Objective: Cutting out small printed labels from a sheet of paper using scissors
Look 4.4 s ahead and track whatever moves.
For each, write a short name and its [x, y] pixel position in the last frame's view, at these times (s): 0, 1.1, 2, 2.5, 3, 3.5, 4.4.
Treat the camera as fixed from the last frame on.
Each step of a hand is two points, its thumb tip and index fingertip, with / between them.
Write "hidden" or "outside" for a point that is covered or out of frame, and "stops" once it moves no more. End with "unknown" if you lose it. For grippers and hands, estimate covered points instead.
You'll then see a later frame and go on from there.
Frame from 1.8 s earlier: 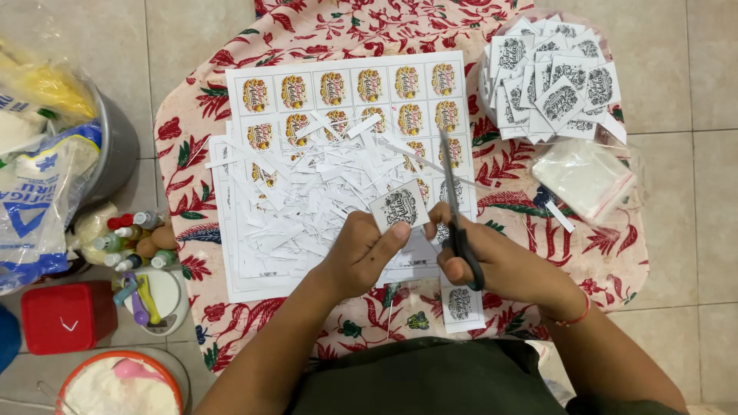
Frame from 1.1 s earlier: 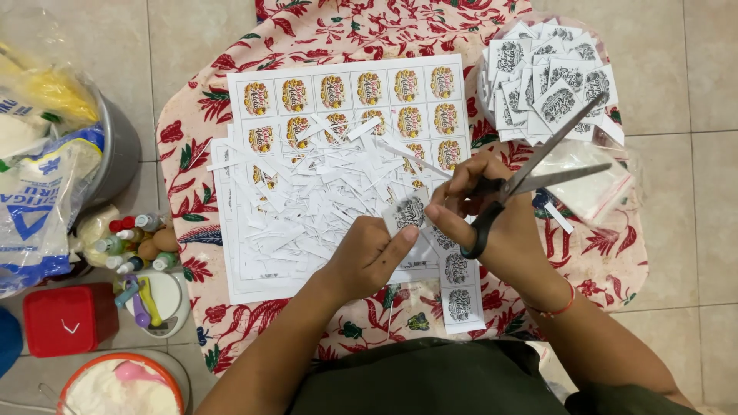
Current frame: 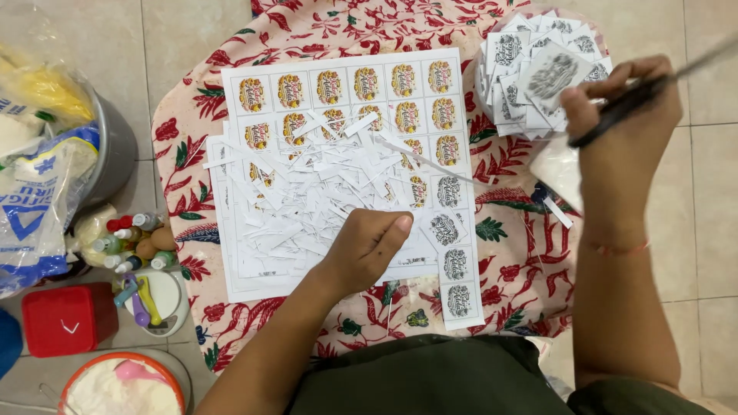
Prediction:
black-handled scissors: [660, 83] [485, 217] [478, 223] [436, 214] [499, 169] [429, 229] [431, 230]
black-and-white square label: [444, 228] [451, 252] [451, 243] [424, 225] [397, 206] stops
left hand: [407, 221]/[383, 249] [411, 217]/[396, 252] [411, 220]/[401, 246] [421, 248]/[400, 260] [393, 218]/[371, 260] stops
right hand: [567, 91]/[609, 78] [470, 225]/[477, 208] [461, 245]/[467, 224] [434, 226]/[434, 201] [447, 231]/[451, 184] [423, 292]/[416, 263] [423, 287]/[418, 264]

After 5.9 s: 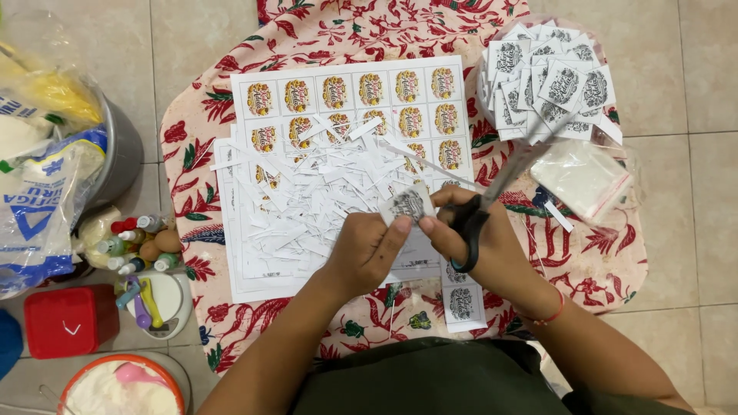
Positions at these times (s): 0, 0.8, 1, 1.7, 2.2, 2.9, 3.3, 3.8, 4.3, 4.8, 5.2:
black-handled scissors: [484, 202] [481, 190] [493, 179] [438, 237] [435, 236] [435, 237] [435, 236] [436, 236] [435, 236] [436, 235] [474, 202]
black-and-white square label: [407, 206] [406, 210] [414, 215] [393, 212] [392, 211] [393, 209] [393, 210] [392, 211] [392, 212] [393, 212] [403, 216]
left hand: [409, 220]/[386, 259] [404, 215]/[384, 257] [421, 226]/[388, 262] [392, 216]/[374, 256] [390, 215]/[378, 254] [392, 214]/[377, 255] [391, 212]/[380, 253] [392, 214]/[379, 253] [392, 215]/[381, 254] [392, 214]/[380, 255] [403, 221]/[383, 257]
right hand: [422, 221]/[427, 214] [418, 222]/[424, 209] [429, 218]/[430, 210] [438, 296]/[402, 239] [431, 297]/[419, 269] [429, 295]/[422, 270] [431, 298]/[424, 271] [432, 296]/[425, 270] [428, 293]/[432, 272] [424, 288]/[439, 272] [429, 242]/[432, 230]

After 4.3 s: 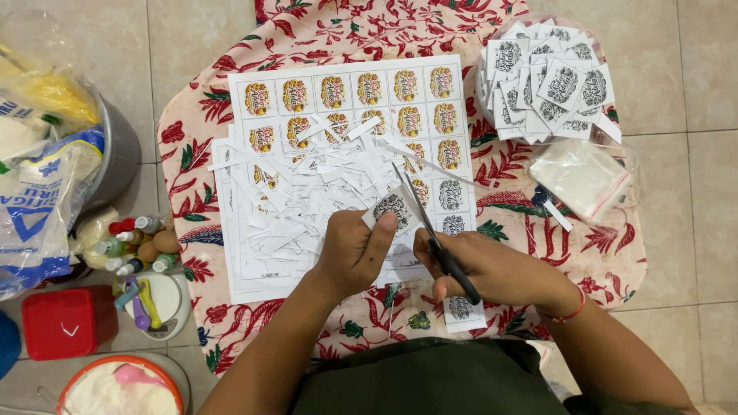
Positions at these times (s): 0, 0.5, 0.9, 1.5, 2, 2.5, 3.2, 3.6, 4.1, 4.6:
black-handled scissors: [432, 236] [433, 235] [471, 202] [662, 67] [449, 178] [470, 168] [399, 230] [474, 159] [498, 181] [520, 182]
black-and-white square label: [390, 212] [390, 212] [400, 217] [571, 83] stops
strip of black-and-white labels: [453, 231] [453, 231] [453, 231] [453, 231] [453, 231] [467, 241] [418, 250] [357, 225] [345, 231] [332, 233]
left hand: [389, 216]/[378, 254] [389, 215]/[378, 256] [400, 222]/[380, 258] [353, 190]/[345, 224] [366, 189]/[360, 232] [399, 207]/[381, 240] [436, 259]/[420, 259] [406, 227]/[407, 224] [393, 239]/[405, 209] [384, 239]/[385, 210]
right hand: [426, 294]/[430, 273] [422, 288]/[437, 273] [427, 242]/[430, 230] [600, 74]/[665, 61] [451, 207]/[453, 160] [478, 206]/[471, 180] [436, 224]/[409, 210] [421, 186]/[446, 119] [442, 208]/[445, 205] [483, 214]/[479, 186]

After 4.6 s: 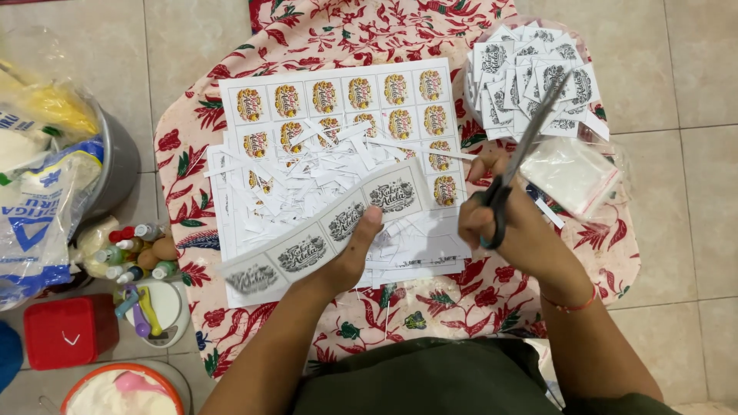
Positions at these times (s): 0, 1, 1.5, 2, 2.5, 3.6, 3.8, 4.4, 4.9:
black-handled scissors: [506, 179] [432, 228] [432, 225] [435, 229] [436, 232] [434, 226] [432, 224] [477, 196] [441, 236]
strip of black-and-white labels: [326, 235] [328, 234] [330, 239] [332, 237] [335, 249] [331, 245] [329, 243] [348, 245] [353, 216]
left hand: [379, 240]/[380, 212] [383, 234]/[387, 209] [380, 242]/[382, 215] [385, 239]/[387, 211] [400, 239]/[401, 210] [378, 253]/[381, 220] [384, 245]/[386, 212] [383, 253]/[385, 219] [381, 244]/[380, 212]
right hand: [470, 211]/[468, 185] [420, 284]/[414, 256] [420, 282]/[417, 256] [424, 283]/[411, 252] [426, 280]/[408, 248] [425, 281]/[407, 240] [418, 279]/[412, 260] [426, 222]/[432, 219] [431, 264]/[415, 230]

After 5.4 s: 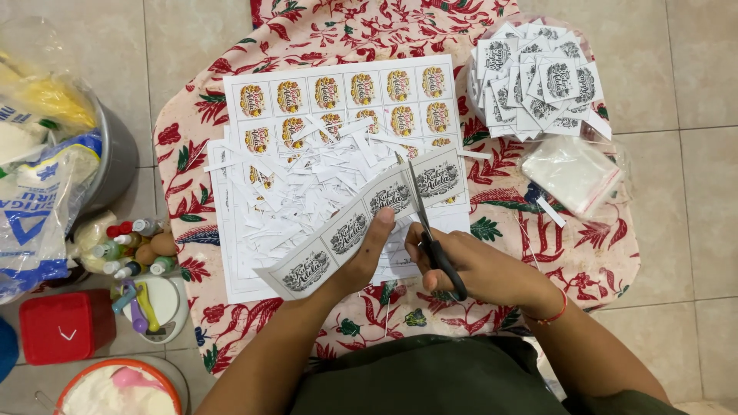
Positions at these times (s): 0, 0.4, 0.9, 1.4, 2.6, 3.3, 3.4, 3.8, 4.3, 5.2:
black-handled scissors: [426, 228] [425, 227] [427, 226] [481, 182] [464, 232] [467, 232] [467, 232] [468, 229] [466, 225] [475, 225]
strip of black-and-white labels: [366, 218] [365, 218] [365, 216] [365, 204] [385, 228] [391, 232] [391, 233] [390, 233] [389, 232] [402, 200]
left hand: [366, 229]/[377, 193] [376, 237]/[387, 199] [384, 236]/[391, 203] [408, 205]/[409, 226] [395, 244]/[403, 220] [401, 239]/[407, 221] [402, 239]/[408, 223] [403, 237]/[410, 224] [407, 232]/[414, 225] [416, 212]/[426, 215]
right hand: [419, 279]/[397, 233] [418, 278]/[398, 238] [408, 274]/[422, 269] [441, 209]/[439, 209] [459, 282]/[433, 249] [464, 285]/[435, 243] [464, 283]/[437, 244] [456, 280]/[442, 253] [448, 273]/[449, 266] [471, 268]/[465, 267]

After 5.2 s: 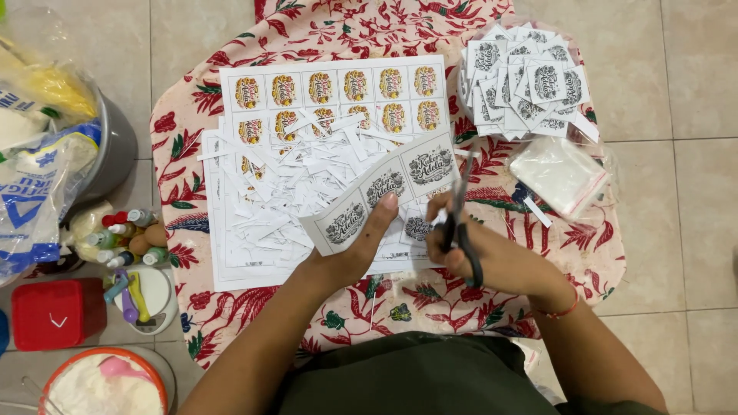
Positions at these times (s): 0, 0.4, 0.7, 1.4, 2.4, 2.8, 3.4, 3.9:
black-handled scissors: [454, 217] [428, 225] [428, 226] [428, 223] [429, 231] [429, 228] [428, 222] [440, 214]
strip of black-and-white labels: [383, 190] [391, 195] [393, 197] [392, 198] [373, 212] stops
left hand: [395, 201]/[408, 207] [399, 199]/[406, 209] [399, 204]/[404, 213] [403, 210]/[397, 220] [404, 210]/[402, 220] [406, 209]/[401, 226] [407, 206]/[398, 235] [408, 206]/[397, 244]
right hand: [447, 257]/[445, 259] [423, 272]/[397, 230] [422, 266]/[398, 221] [421, 273]/[402, 235] [424, 280]/[399, 225] [425, 277]/[403, 217] [420, 274]/[401, 237] [416, 265]/[417, 252]

